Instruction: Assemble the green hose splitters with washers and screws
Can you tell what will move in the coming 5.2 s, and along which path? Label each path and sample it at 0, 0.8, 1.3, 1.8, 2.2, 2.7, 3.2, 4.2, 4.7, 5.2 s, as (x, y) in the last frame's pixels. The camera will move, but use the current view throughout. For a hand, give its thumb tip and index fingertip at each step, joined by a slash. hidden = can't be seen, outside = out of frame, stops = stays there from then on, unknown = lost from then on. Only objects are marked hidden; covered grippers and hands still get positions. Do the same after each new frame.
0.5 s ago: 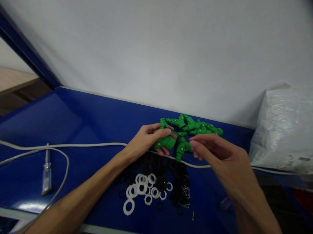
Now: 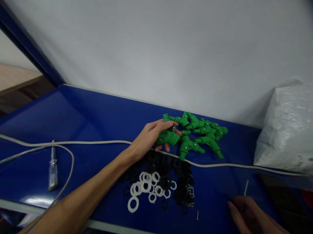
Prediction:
green Y-shaped hose splitter: (168, 135) (167, 134) (167, 133) (160, 131) (158, 129) (158, 130) (159, 133) (155, 140) (155, 138) (154, 136)
screwdriver with red and purple handle: (224, 183) (206, 156) (206, 155) (207, 136) (200, 137) (198, 137) (204, 135) (200, 138) (205, 141) (192, 119)
left hand: (174, 122)/(179, 126) (174, 121)/(177, 126) (171, 118)/(177, 124) (165, 118)/(169, 120) (168, 118)/(167, 121) (168, 118)/(167, 124) (166, 120)/(169, 129) (161, 128)/(167, 139) (162, 128)/(164, 139) (161, 125)/(162, 136)

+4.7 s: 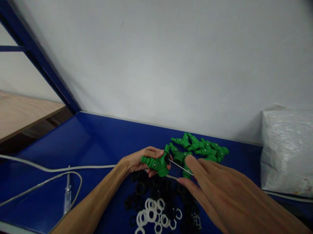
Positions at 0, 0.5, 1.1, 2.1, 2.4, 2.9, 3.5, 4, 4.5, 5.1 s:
green Y-shaped hose splitter: (158, 164) (158, 161) (150, 148) (144, 141) (149, 143) (152, 147) (151, 147) (151, 148) (152, 147) (153, 150)
screwdriver with red and purple handle: (194, 175) (182, 160) hidden (169, 139) (177, 145) (181, 151) (180, 151) (178, 154) (185, 157) (180, 157)
left hand: (164, 154)/(167, 164) (163, 151)/(165, 160) (153, 140)/(156, 146) (146, 131)/(154, 132) (152, 133)/(158, 136) (155, 137)/(161, 140) (155, 139)/(161, 139) (155, 139)/(160, 138) (156, 139)/(161, 139) (157, 142)/(163, 140)
right hand: (200, 177)/(181, 171) (208, 175)/(182, 166) (171, 141)/(166, 150) (175, 144)/(176, 151) (187, 152)/(175, 151) (181, 155)/(182, 156) (179, 147)/(181, 165) (187, 160)/(176, 153) (181, 157)/(177, 156) (176, 155)/(174, 171)

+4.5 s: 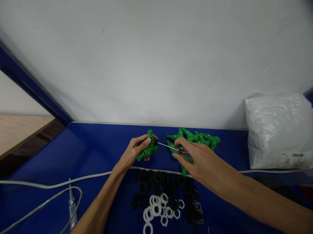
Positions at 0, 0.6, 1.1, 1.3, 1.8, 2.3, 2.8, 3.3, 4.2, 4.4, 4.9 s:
green Y-shaped hose splitter: (150, 148) (150, 150) (151, 150) (150, 150) (150, 149) (152, 150) (154, 149) (151, 148) (155, 149) (156, 149) (160, 149)
screwdriver with red and purple handle: (180, 151) (176, 153) (178, 151) (173, 152) (177, 153) (212, 163) (215, 167) (197, 195) (195, 184) (196, 169) (189, 166)
left hand: (152, 139)/(157, 138) (153, 142)/(159, 139) (153, 140)/(159, 140) (153, 142)/(159, 139) (153, 142)/(158, 137) (150, 138)/(161, 140) (154, 139)/(162, 142) (152, 137)/(159, 141) (157, 140)/(164, 138) (153, 139)/(164, 140) (160, 139)/(168, 140)
right hand: (177, 152)/(173, 152) (172, 152)/(172, 166) (189, 154)/(172, 145) (179, 158)/(169, 155) (172, 150)/(169, 160) (207, 157)/(202, 169) (206, 168)/(203, 176) (188, 192)/(185, 187) (198, 190)/(185, 182) (187, 171)/(184, 172) (176, 165)/(173, 164)

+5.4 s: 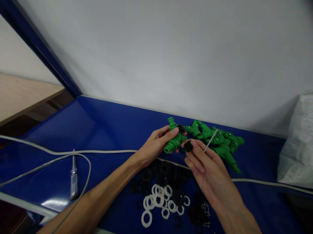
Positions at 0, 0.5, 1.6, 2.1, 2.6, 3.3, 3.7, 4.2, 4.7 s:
screwdriver with red and purple handle: (205, 149) (207, 152) (209, 162) (203, 164) (207, 158) outside (231, 231) (228, 228) (248, 221)
black valve knob: (188, 146) hidden (180, 147) (179, 147) (181, 148) (176, 142) (175, 139) (176, 147) (175, 146)
left hand: (181, 128)/(187, 132) (183, 131)/(186, 139) (181, 133)/(180, 147) (181, 133)/(181, 146) (183, 132)/(187, 138) (178, 132)/(187, 134) (176, 131)/(185, 132) (180, 133)/(193, 137) (181, 132)/(191, 137)
right hand: (189, 141)/(188, 145) (188, 144)/(186, 144) (186, 152)/(178, 149) (185, 152)/(175, 147) (182, 150)/(181, 150) (219, 228)/(211, 217) (211, 215)/(206, 212) (220, 224)/(203, 210) (228, 216)/(218, 208)

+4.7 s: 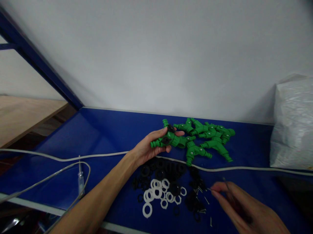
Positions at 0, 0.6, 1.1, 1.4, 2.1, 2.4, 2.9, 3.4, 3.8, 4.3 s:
screwdriver with red and purple handle: (234, 200) (197, 147) (195, 147) (192, 142) (187, 139) (187, 140) (187, 140) (186, 140) (189, 144) (184, 142)
black valve knob: (166, 140) (170, 145) (170, 146) (169, 146) (168, 146) (168, 146) (168, 146) (166, 145) (166, 144) (164, 139)
small silver screw: (209, 189) (172, 148) hidden hidden hidden hidden (170, 145) (168, 143) (167, 141) (166, 139)
left hand: (169, 128)/(178, 131) (173, 131)/(181, 136) (174, 132)/(180, 139) (175, 134)/(180, 141) (173, 135)/(174, 135) (173, 140)/(180, 138) (171, 137)/(177, 139) (173, 138)/(180, 140) (172, 136)/(175, 139) (166, 132)/(173, 131)
right hand: (217, 198)/(210, 193) (174, 146)/(173, 148) (173, 145)/(173, 148) (170, 144)/(180, 140) (167, 145)/(174, 133) (166, 144)/(174, 132) (166, 147)/(173, 130) (169, 143)/(173, 131) (169, 144)/(172, 145) (184, 146)/(176, 135)

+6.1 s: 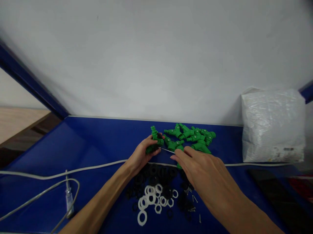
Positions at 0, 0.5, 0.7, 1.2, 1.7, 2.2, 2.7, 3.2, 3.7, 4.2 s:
screwdriver with red and purple handle: (175, 153) (176, 151) (176, 150) (176, 151) (176, 148) (175, 147) (175, 148) (176, 149) (177, 151) (178, 152)
left hand: (159, 141)/(162, 134) (157, 134)/(161, 133) (156, 133)/(161, 132) (155, 132)/(159, 130) (154, 132)/(159, 129) (154, 131)/(158, 127) (154, 132)/(159, 127) (157, 133)/(160, 129) stops
right hand: (179, 159)/(176, 162) (182, 159)/(171, 149) (182, 156)/(170, 149) (176, 156)/(169, 148) (178, 149)/(176, 152) (185, 157)/(172, 153) (188, 160)/(174, 155) (186, 159)/(178, 160) (189, 172)/(169, 148) (179, 156)/(170, 148)

